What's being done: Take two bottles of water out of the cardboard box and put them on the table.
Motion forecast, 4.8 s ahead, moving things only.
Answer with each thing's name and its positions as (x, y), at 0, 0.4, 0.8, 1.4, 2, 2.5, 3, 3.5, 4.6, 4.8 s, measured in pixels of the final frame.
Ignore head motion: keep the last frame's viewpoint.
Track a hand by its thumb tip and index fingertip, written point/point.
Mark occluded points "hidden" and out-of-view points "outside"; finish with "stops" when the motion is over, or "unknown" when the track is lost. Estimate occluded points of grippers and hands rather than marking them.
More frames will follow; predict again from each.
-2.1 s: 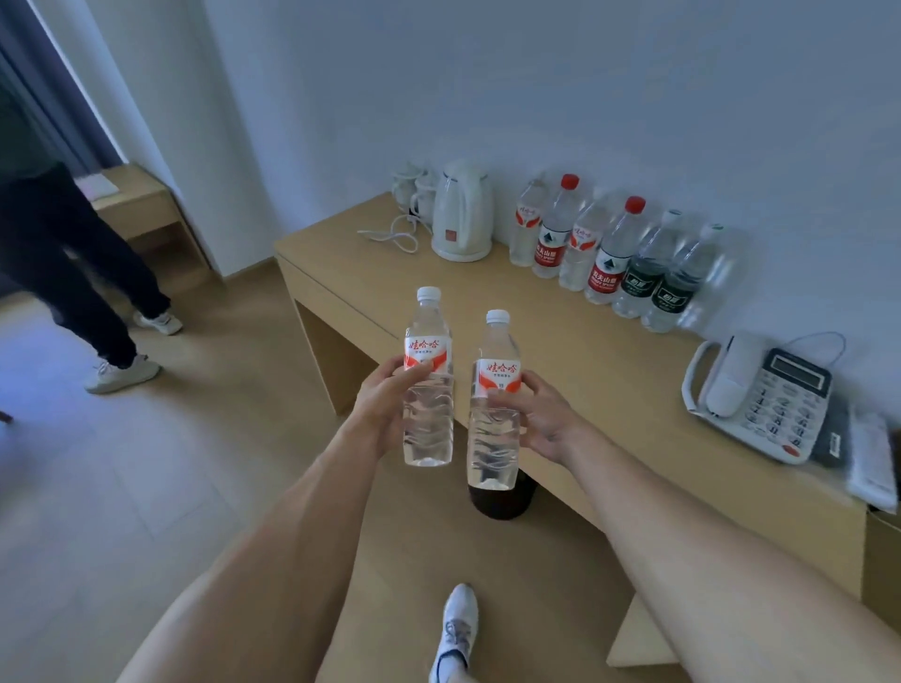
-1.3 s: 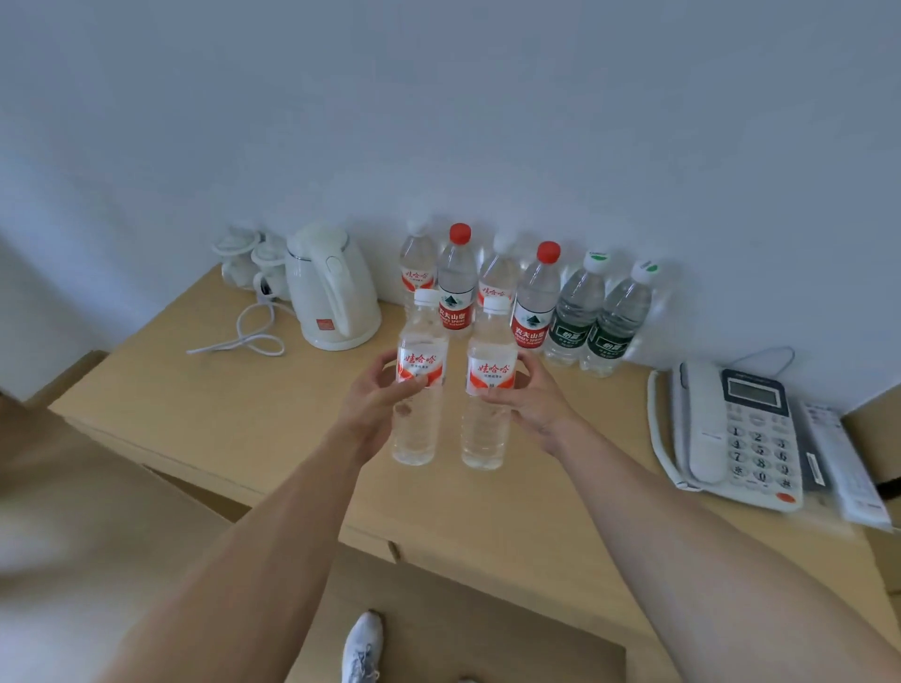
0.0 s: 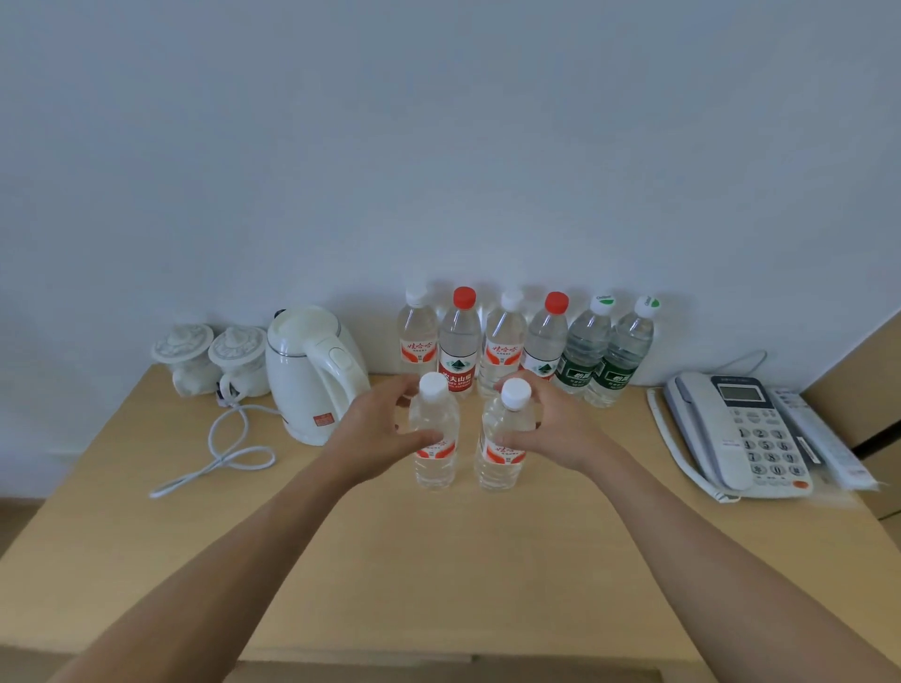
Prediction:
white-capped water bottle with red and white label: (435, 434) (435, 434) (419, 401) (410, 380) (411, 376) (411, 377) (410, 376) (407, 375) (413, 377) (415, 377)
white-capped water bottle with red and white label: (504, 437) (497, 434) (497, 430) (496, 433) (497, 432) (497, 431) (495, 430) (469, 391) (458, 377) (458, 377)
left hand: (442, 435)/(430, 383) (441, 409)/(431, 384) (422, 372)/(411, 355) (409, 344)/(401, 328) (414, 353)/(408, 311) (408, 354)/(412, 316) (408, 355)/(414, 315) (389, 361)/(392, 308) (416, 333)/(415, 311) (419, 334)/(417, 313)
right hand: (494, 440)/(497, 389) (481, 420)/(489, 391) (483, 416)/(492, 384) (496, 419)/(497, 379) (496, 419)/(499, 380) (495, 416)/(499, 378) (493, 412)/(496, 376) (466, 371)/(474, 345) (456, 353)/(462, 323) (454, 351)/(460, 320)

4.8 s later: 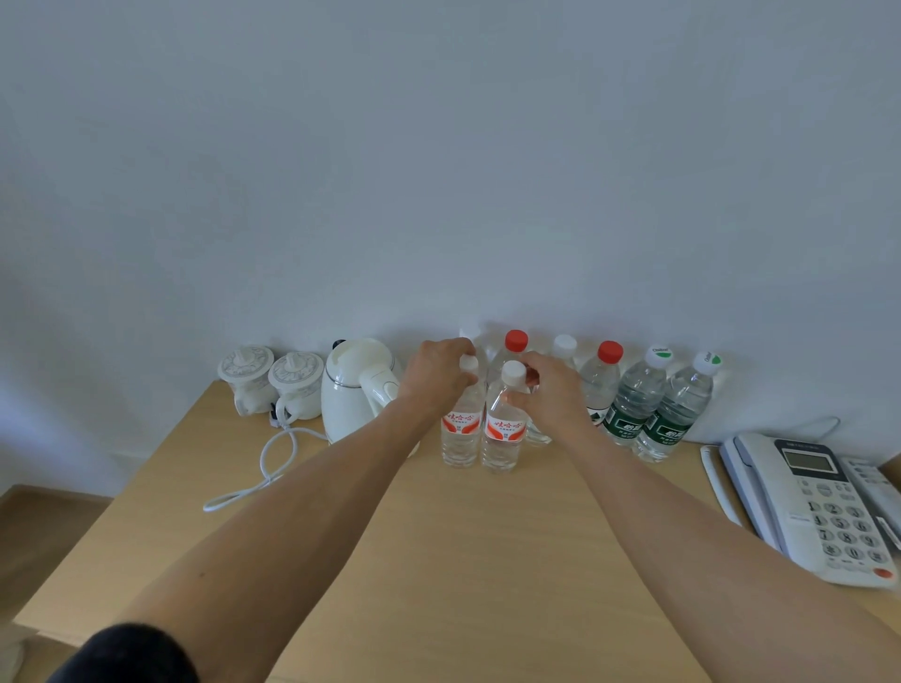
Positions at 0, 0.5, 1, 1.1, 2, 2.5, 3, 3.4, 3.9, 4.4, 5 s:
left hand: (471, 374)/(469, 353) (470, 374)/(470, 344) (470, 355)/(455, 325) (472, 350)/(459, 320) (690, 401)/(687, 359) outside unknown
right hand: (504, 394)/(512, 362) (506, 394)/(514, 362) (523, 387)/(524, 352) (534, 378)/(531, 348) (743, 456)/(765, 427) outside unknown

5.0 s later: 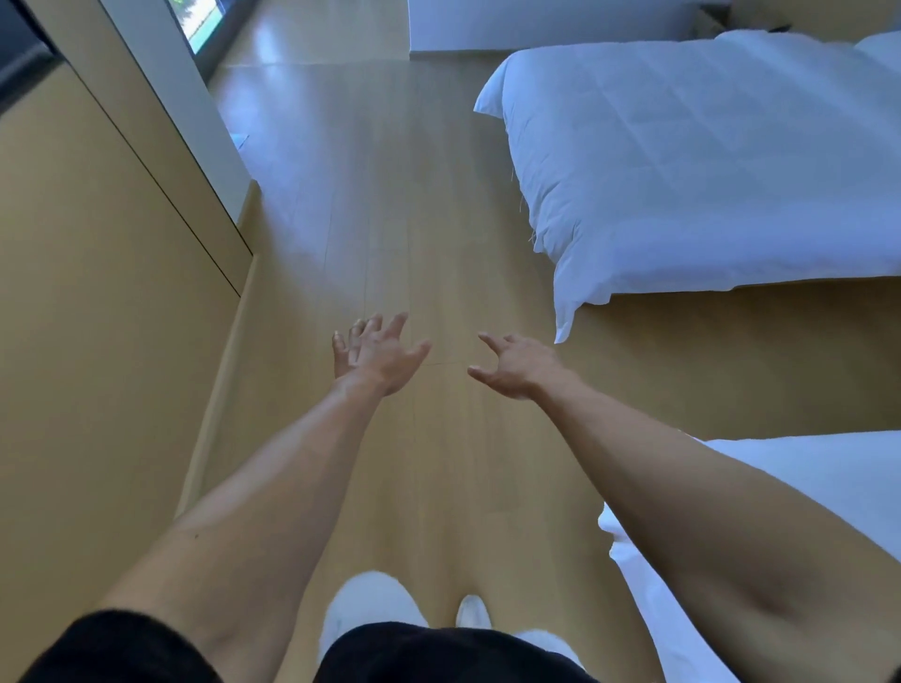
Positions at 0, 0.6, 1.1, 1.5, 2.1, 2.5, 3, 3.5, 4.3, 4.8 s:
left hand: (427, 341)/(404, 314) (389, 214)/(380, 197) (370, 145)/(363, 137) (381, 93)/(372, 88) (392, 46)/(387, 43) (390, 15)/(387, 14) outside outside outside outside
right hand: (469, 365)/(483, 331) (433, 219)/(445, 196) (409, 149)/(421, 134) (412, 101)/(420, 88) (420, 54)/(426, 44) (414, 26)/(422, 19) (415, 5)/outside outside outside outside

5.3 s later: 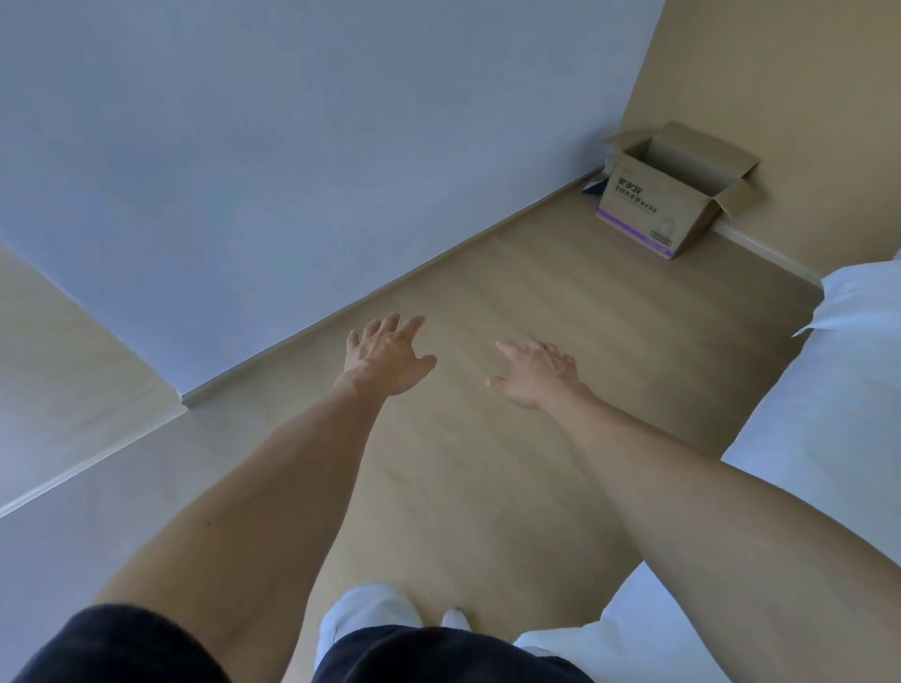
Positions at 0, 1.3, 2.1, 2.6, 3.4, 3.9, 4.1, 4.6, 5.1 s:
left hand: (433, 353)/(419, 313) (577, 145)/(578, 130) (644, 88)/(647, 82) (668, 65)/(673, 62) (706, 76)/(705, 74) (683, 127)/(686, 126) (672, 149)/(675, 148) (660, 176)/(665, 175) (654, 192)/(661, 191)
right hand: (487, 379)/(502, 345) (602, 165)/(617, 157) (661, 105)/(677, 103) (684, 81)/(698, 88) (717, 84)/(726, 88) (697, 131)/(705, 134) (692, 153)/(699, 157) (682, 181)/(689, 183) (696, 197)/(704, 195)

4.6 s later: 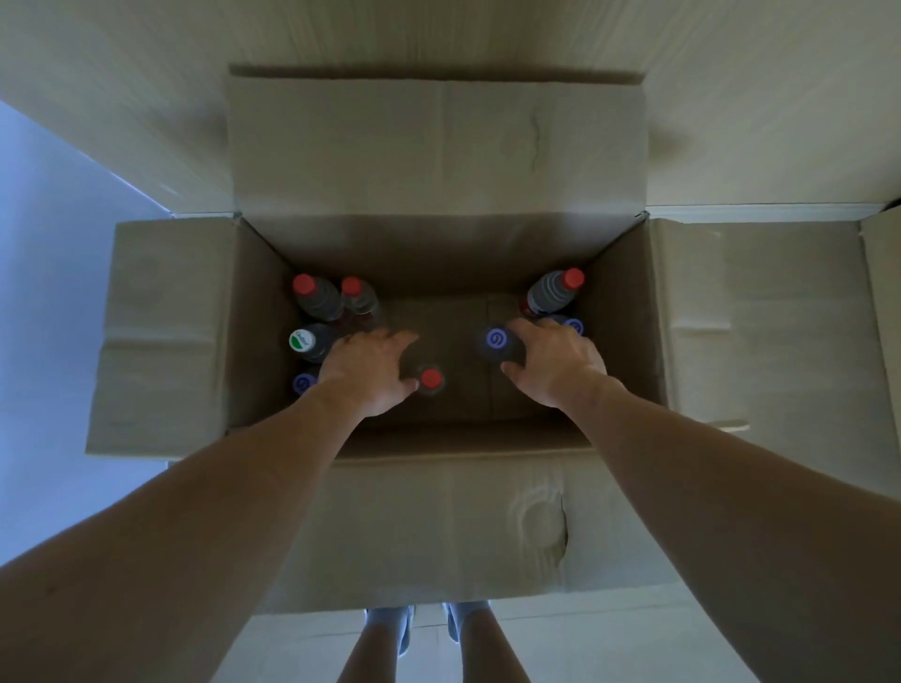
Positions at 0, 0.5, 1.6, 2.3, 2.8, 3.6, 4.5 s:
red-capped Nongfu Spring water bottle: (431, 382) (431, 382) (434, 382) (440, 351) (444, 234) hidden hidden
red-capped Nongfu Spring water bottle: (550, 293) (550, 293) (522, 305) (526, 290) (568, 237) hidden hidden
left hand: (419, 379)/(415, 327) (434, 400)/(437, 348) (431, 393)/(441, 355) (436, 376)/(438, 343) (459, 253)/(466, 205) unknown
right hand: (502, 362)/(511, 320) (542, 314)/(548, 276) (519, 319)/(518, 285) (524, 308)/(527, 266) (573, 257)/(593, 175) unknown

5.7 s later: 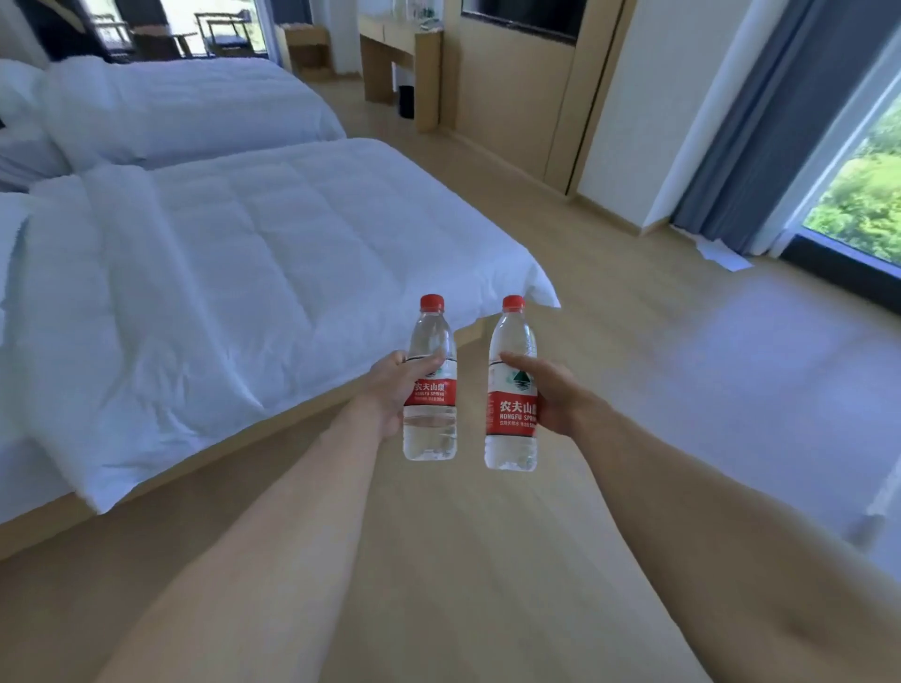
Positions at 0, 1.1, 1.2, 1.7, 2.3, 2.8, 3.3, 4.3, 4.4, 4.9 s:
red-capped Nongfu Spring water bottle: (431, 380) (622, 251) (628, 240) (659, 204) (656, 168) (626, 137) (613, 120) (555, 84) (546, 79) (508, 66)
red-capped Nongfu Spring water bottle: (511, 386) (679, 278) (684, 264) (708, 225) (700, 179) (663, 142) (644, 127) (577, 91) (569, 86) (530, 67)
left hand: (445, 360)/(433, 365) (643, 235)/(633, 247) (647, 225)/(639, 238) (675, 195)/(668, 200) (669, 157)/(659, 167) (638, 125)/(627, 137) (623, 110)/(613, 119) (562, 73)/(552, 85) (554, 68)/(543, 81) (512, 60)/(506, 63)
right hand: (495, 364)/(494, 372) (672, 251)/(669, 266) (678, 241)/(676, 252) (702, 207)/(700, 216) (693, 163)/(691, 175) (658, 128)/(656, 142) (639, 113)/(638, 127) (572, 82)/(570, 91) (563, 78)/(561, 86) (525, 57)/(523, 65)

